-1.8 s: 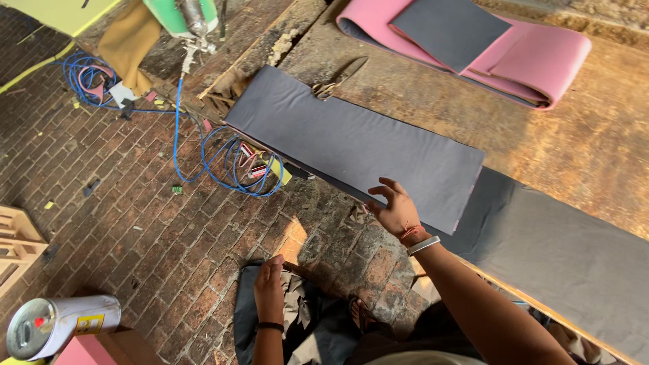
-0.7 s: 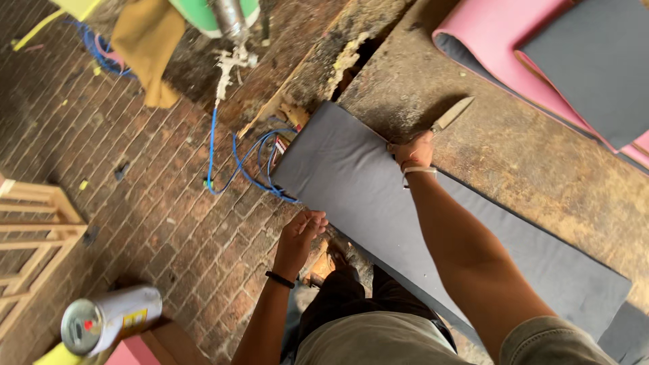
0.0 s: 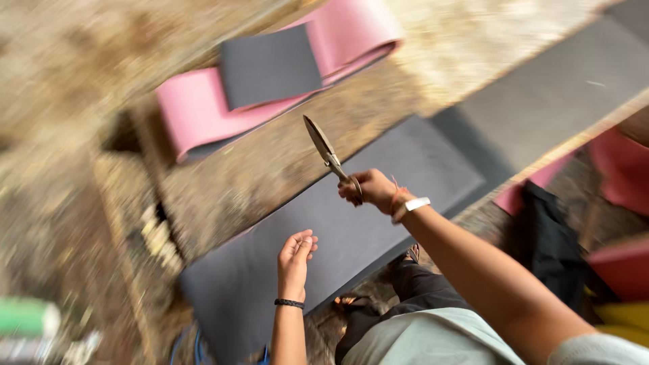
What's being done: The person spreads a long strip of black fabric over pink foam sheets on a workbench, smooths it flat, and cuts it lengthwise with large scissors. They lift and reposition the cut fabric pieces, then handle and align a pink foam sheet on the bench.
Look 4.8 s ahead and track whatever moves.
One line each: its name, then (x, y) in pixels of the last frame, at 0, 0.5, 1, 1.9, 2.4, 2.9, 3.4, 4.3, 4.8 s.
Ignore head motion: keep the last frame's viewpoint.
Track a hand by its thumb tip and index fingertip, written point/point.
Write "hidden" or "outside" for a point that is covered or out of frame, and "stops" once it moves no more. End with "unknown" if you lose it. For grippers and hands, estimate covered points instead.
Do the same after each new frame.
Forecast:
large metal scissors: (334, 162) outside outside outside outside outside outside outside outside
left hand: (310, 239)/(314, 234) (533, 187)/(530, 184) (567, 150)/(563, 150) (618, 107)/(625, 82) (620, 106)/(626, 81) (617, 106)/(624, 80) (616, 98)/(612, 82) (621, 85)/(615, 77) (582, 44)/(562, 35)
right hand: (344, 185)/(343, 187) (621, 168)/(611, 186) (625, 132)/(611, 157) (642, 108)/(632, 132) outside/(648, 117) outside outside outside outside

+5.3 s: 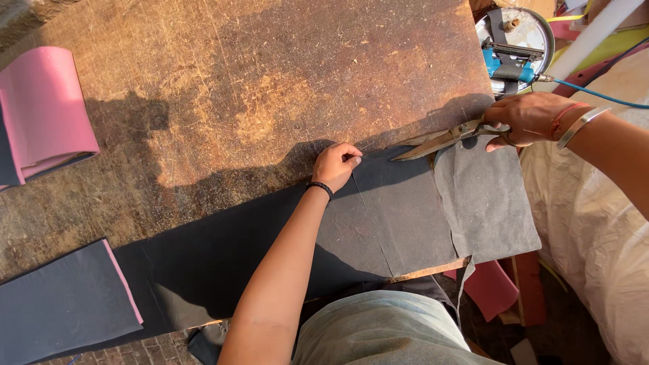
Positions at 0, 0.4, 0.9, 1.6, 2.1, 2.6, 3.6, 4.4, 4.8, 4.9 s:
large metal scissors: (458, 133) (475, 129) (463, 133) (437, 140) (414, 143) (410, 130) (421, 150) (309, 174) (267, 176) (254, 180)
small black fabric scrap: hidden hidden hidden (375, 150) (376, 146) (320, 148) (307, 147) stops
left hand: (358, 159)/(357, 156) (359, 161)/(358, 157) (356, 160)/(357, 159) (357, 157)/(357, 155) (358, 155)/(358, 151) (310, 159)/(311, 150) (346, 160)/(346, 163) (332, 135)/(334, 137) (292, 106)/(297, 108) (288, 103)/(294, 103)
right hand: (489, 147)/(490, 125) (505, 143)/(503, 120) (492, 148)/(498, 127) (468, 155)/(477, 131) (440, 160)/(446, 139) (421, 158)/(441, 148) (444, 170)/(454, 145) (353, 176)/(362, 158) (291, 184)/(292, 166) (278, 191)/(278, 174)

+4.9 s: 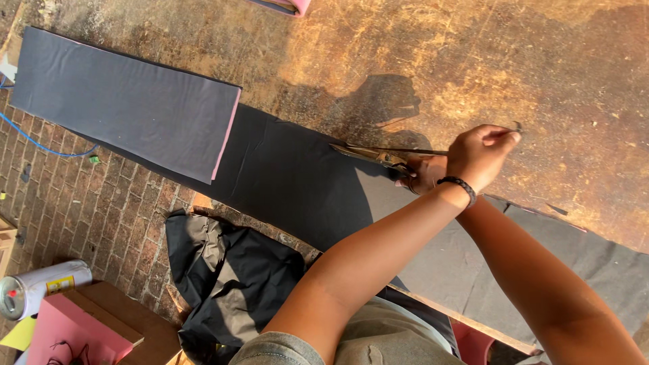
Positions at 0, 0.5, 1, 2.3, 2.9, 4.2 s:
large metal scissors: (385, 159) (329, 147) (405, 171) (470, 178) (513, 186) outside
wide black fabric offcut: (611, 284) hidden hidden outside outside outside
thin black fabric trimming: (421, 151) (427, 156) (364, 130) hidden hidden hidden
left hand: (517, 135)/(511, 137) (554, 138)/(556, 143) (289, 127)/(285, 121) (463, 192)/(451, 169) (486, 182)/(491, 172) outside
right hand: (401, 186)/(408, 171) (345, 171)/(357, 164) (394, 195)/(409, 213) (549, 351)/outside outside outside

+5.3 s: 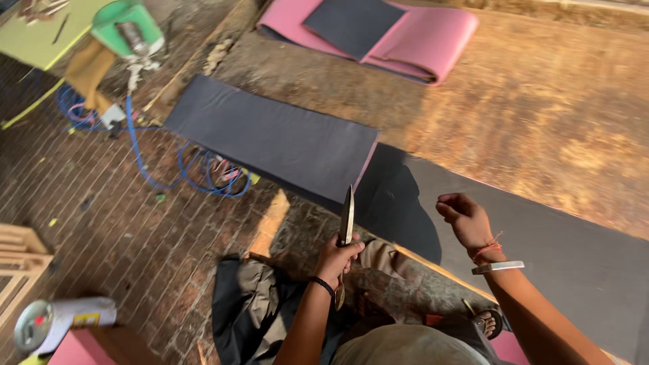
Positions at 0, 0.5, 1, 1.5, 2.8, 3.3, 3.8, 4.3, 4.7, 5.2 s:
large metal scissors: (345, 235) (232, 203) (302, 109) (318, 96) stops
long black fabric-covered foam strip: (396, 198) (396, 198) (396, 198) (396, 198) (410, 221) (421, 231) (412, 171) (206, 97) (112, 256) (5, 244)
left hand: (362, 244)/(359, 239) (254, 203)/(255, 203) (233, 173)/(241, 175) (239, 162)/(248, 163) (337, 241)/(349, 244) (313, 207)/(311, 214) (306, 182)/(311, 189) (70, 192)/(68, 186) outside outside
right hand: (438, 208)/(438, 203) (266, 238)/(264, 233) (315, 127)/(323, 128) (328, 141)/(333, 138) (529, 320)/(536, 339) (477, 292)/(480, 307) (485, 223)/(486, 219) (201, 115)/(208, 101) (83, 206)/(88, 204) outside

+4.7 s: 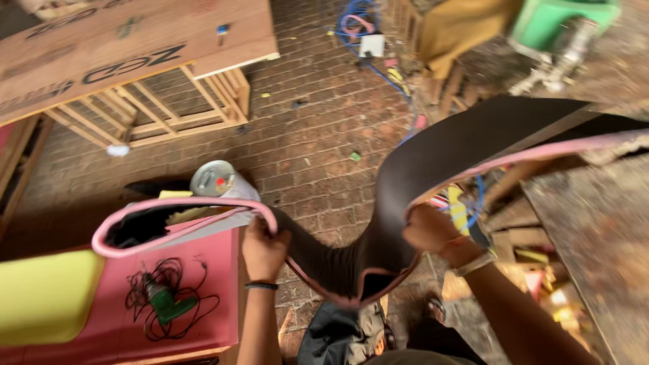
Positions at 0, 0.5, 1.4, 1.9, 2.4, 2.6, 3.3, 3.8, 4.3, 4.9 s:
long black fabric-covered foam strip: (360, 264) (287, 159) outside outside stops
left hand: (284, 231)/(273, 224) (325, 135)/(320, 124) outside (388, 24)/(394, 20) (431, 75)/(443, 83) (440, 111)/(448, 116) (476, 160)/(484, 164) (571, 230)/(577, 239) (648, 241)/outside outside
right hand: (411, 230)/(410, 224) (326, 127)/(319, 126) outside outside (472, 165)/(469, 164) (465, 216)/(469, 214) (448, 311)/(455, 313) outside outside outside

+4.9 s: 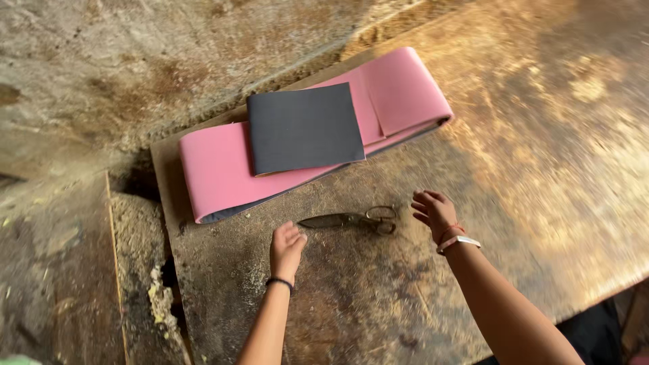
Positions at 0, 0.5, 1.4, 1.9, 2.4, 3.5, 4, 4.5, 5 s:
long pink foam strip with black backing: (314, 134) (313, 138) (510, 126) (399, 269) (423, 260) (584, 245) (555, 235) outside (641, 209)
left hand: (305, 236)/(293, 224) (258, 185)/(247, 156) (396, 235)/(392, 231) (309, 354)/(308, 349) outside (466, 293)/(437, 267) (491, 290)/(472, 263) (484, 267)/(447, 257) (491, 282)/(453, 259)
right hand: (421, 193)/(421, 190) (398, 135)/(395, 145) unknown

